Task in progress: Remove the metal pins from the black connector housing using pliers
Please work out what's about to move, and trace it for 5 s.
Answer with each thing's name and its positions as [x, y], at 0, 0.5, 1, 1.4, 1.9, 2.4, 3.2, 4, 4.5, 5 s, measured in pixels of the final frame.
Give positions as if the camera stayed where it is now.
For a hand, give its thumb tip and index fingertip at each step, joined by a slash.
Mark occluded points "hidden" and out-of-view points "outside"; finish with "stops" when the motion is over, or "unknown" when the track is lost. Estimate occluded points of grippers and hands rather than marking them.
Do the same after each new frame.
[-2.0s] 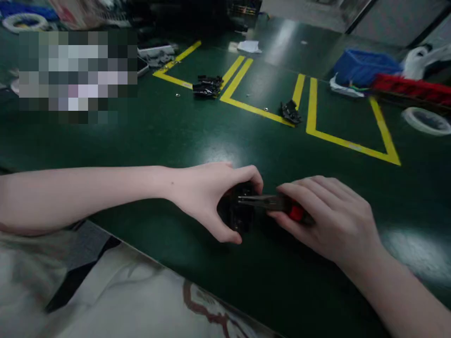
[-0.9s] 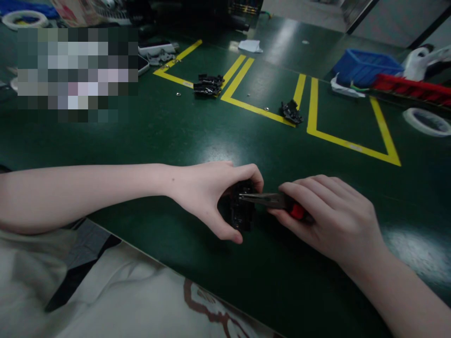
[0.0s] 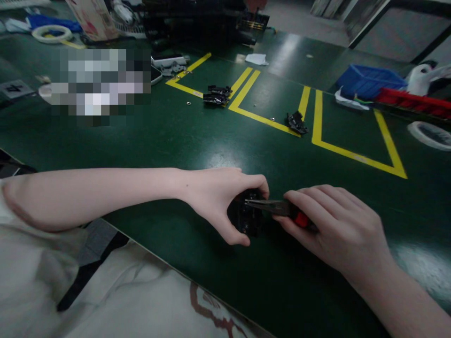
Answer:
red-handled needle-nose pliers: [296, 213] [303, 212] [277, 197] [256, 163] [247, 167] [258, 172] [266, 169] [268, 172] [263, 174] [276, 173]
black connector housing: [247, 212] [248, 207] [234, 189] [222, 155] [217, 154] [221, 156] [224, 148] [223, 154] [230, 159] [228, 164]
left hand: [246, 245]/[261, 204] [244, 241]/[259, 199] [231, 222]/[246, 178] [223, 181]/[231, 149] [219, 182]/[228, 150] [224, 172]/[242, 149] [228, 157]/[234, 148] [225, 172]/[244, 150] [231, 170]/[235, 161] [227, 172]/[235, 162]
right hand: [280, 210]/[285, 202] [292, 210]/[294, 193] [265, 198]/[266, 187] [245, 163]/[247, 161] [239, 163]/[244, 162] [247, 169]/[251, 166] [252, 166]/[255, 169] [256, 171]/[261, 170] [249, 174]/[256, 173] [262, 172]/[268, 168]

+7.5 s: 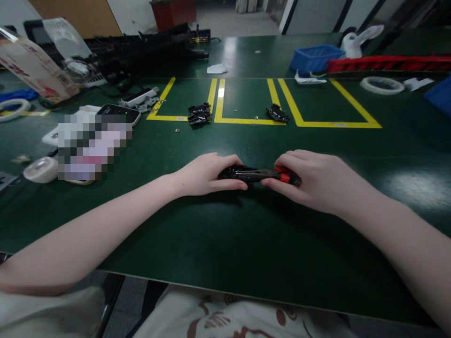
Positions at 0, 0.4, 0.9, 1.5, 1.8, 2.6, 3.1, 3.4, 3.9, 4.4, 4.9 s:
red-handled needle-nose pliers: [280, 175] [274, 171] [276, 170] [285, 166] [285, 168] [293, 152] [280, 158] [279, 156] [280, 158] [270, 170] [265, 171]
left hand: [247, 187]/[241, 174] [245, 181]/[241, 172] [246, 183]/[243, 173] [244, 181]/[248, 171] [242, 180]/[247, 170] [240, 170]/[242, 166] [242, 177]/[240, 165] [240, 164]/[238, 165] [239, 184]/[239, 163] [239, 187]/[229, 170] [240, 189]/[225, 173]
right hand: [264, 180]/[280, 176] [268, 166]/[272, 172] [273, 164]/[272, 167] [283, 156]/[279, 163] [282, 159]/[282, 165] [292, 141]/[287, 151] [274, 155]/[277, 150] [273, 155]/[275, 147] [272, 157]/[274, 149] [263, 168]/[270, 163] [259, 172]/[265, 167]

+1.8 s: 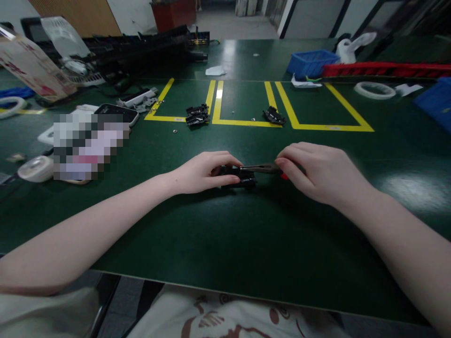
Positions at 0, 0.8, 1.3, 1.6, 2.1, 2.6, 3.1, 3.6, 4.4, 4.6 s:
red-handled needle-nose pliers: [280, 169] [288, 154] [276, 159] [275, 157] [275, 159] [265, 170] [261, 172] [262, 170] [269, 166] [270, 165]
black connector housing: [236, 177] [237, 175] [232, 173] [232, 166] [233, 174] [231, 175] stops
left hand: [238, 180]/[243, 171] [236, 171]/[238, 166] [238, 177]/[237, 166] [236, 165]/[234, 166] [236, 184]/[236, 164] [236, 188]/[226, 171] [237, 190]/[222, 174] [237, 191]/[221, 173] [235, 189]/[220, 171] [231, 179]/[221, 171]
right hand: [277, 160]/[277, 166] [287, 143]/[282, 152] [269, 156]/[273, 151] [269, 156]/[270, 148] [268, 158]/[270, 151] [259, 169]/[266, 164] [255, 173]/[261, 168] [254, 169]/[263, 172] [256, 175]/[267, 166] [256, 174]/[267, 165]

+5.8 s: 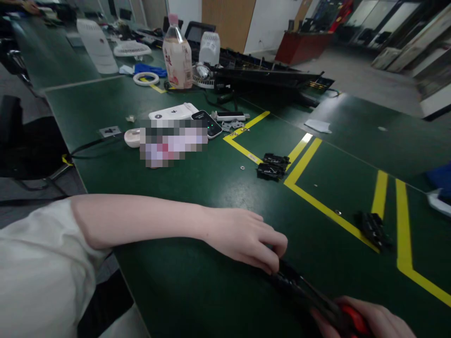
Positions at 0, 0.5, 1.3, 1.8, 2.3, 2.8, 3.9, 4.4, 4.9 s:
red-handled needle-nose pliers: hidden [349, 331] outside outside outside outside outside outside outside
black connector housing: [283, 276] [280, 271] [282, 307] [275, 300] [281, 306] [276, 307] [282, 305] [292, 305] [303, 321]
left hand: [267, 269]/[273, 269] [263, 272]/[266, 268] [273, 296]/[269, 285] [265, 318]/[280, 290] outside/[275, 287] [267, 324]/[316, 311] [275, 336]/[325, 316] [272, 309]/[317, 287] outside

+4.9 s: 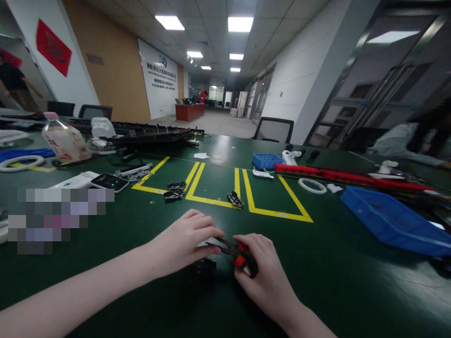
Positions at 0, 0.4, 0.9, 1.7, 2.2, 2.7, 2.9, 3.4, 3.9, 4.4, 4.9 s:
red-handled needle-nose pliers: [239, 254] [243, 249] [234, 243] [238, 244] [246, 247] [239, 256] [239, 257] [232, 260] [236, 261] [233, 262] [232, 264]
black connector housing: [203, 267] [203, 267] [203, 267] [203, 267] [198, 266] [194, 263] [195, 265] stops
left hand: [216, 248]/[224, 236] [220, 241]/[221, 234] [206, 233]/[210, 229] [202, 248]/[209, 239] [198, 281]/[204, 252] [201, 280]/[203, 255] [202, 281]/[203, 256] [203, 282]/[204, 256] [203, 281]/[205, 264] [203, 283]/[203, 266] [203, 284]/[198, 273]
right hand: [245, 262]/[232, 241] [249, 261]/[244, 234] [242, 260]/[244, 232] [262, 248]/[256, 221] [263, 239]/[263, 226] [252, 257]/[258, 230] [257, 255]/[259, 232] [245, 254]/[255, 238] [250, 254]/[255, 237] [245, 256]/[251, 238] [247, 258]/[250, 240]

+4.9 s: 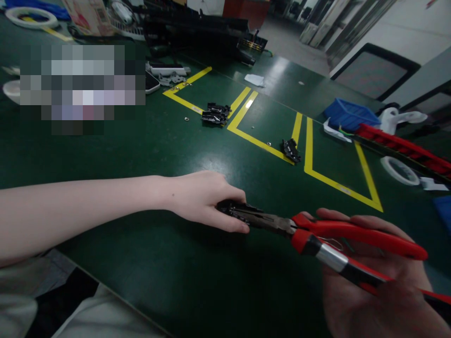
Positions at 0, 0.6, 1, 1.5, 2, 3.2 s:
red-handled needle-nose pliers: [309, 235] [313, 231] [316, 240] [315, 242] [324, 242] [325, 234]
right hand: [384, 253]/[357, 218] [388, 242]/[355, 217] [401, 269]/[376, 227] [402, 298]/[385, 237] [386, 262]/[380, 225] [411, 251]/[370, 216]

